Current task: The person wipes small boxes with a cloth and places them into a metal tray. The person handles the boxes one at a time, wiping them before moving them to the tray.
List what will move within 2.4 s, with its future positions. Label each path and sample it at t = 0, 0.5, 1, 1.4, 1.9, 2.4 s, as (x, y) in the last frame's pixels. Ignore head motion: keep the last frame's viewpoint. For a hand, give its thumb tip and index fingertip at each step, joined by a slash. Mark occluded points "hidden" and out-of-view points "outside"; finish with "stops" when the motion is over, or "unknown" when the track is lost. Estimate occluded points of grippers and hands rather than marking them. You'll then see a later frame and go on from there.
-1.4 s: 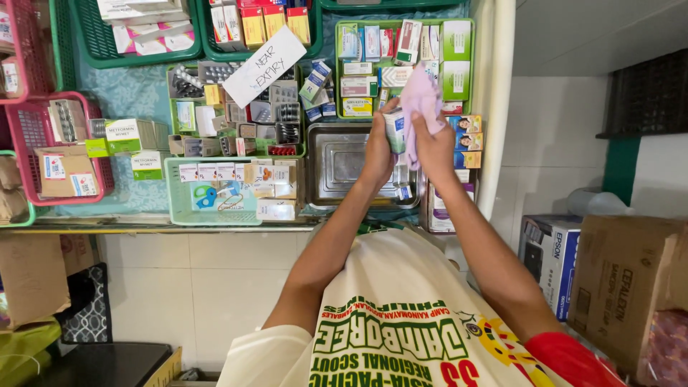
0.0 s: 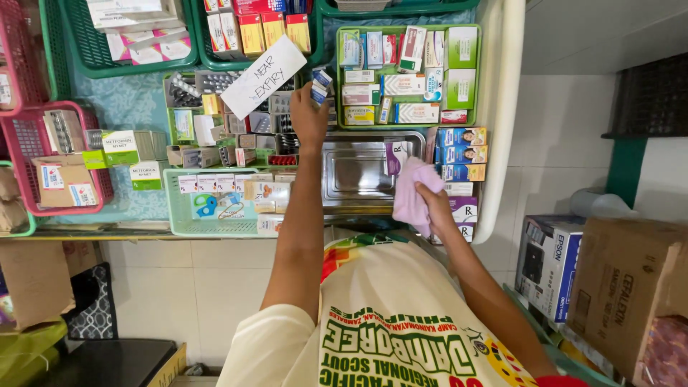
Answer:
pink cloth: (415, 193) (425, 187) (458, 202) (475, 215) (493, 165) (424, 143)
small white, blue and green box: (319, 87) (317, 82) (305, 97) stops
purple and white Rx box: (398, 156) (398, 156) (398, 156) (395, 150) (398, 119) hidden
left hand: (322, 103)/(312, 83) (323, 95)/(304, 67) (409, 161)/(381, 154) (406, 156)/(382, 147) (386, 117)/(402, 103) (392, 127)/(425, 115)
right hand: (415, 182)/(419, 180) (431, 181)/(428, 177) (475, 192)/(471, 195) (493, 202)/(484, 203) (513, 169)/(504, 160) (420, 159)/(415, 129)

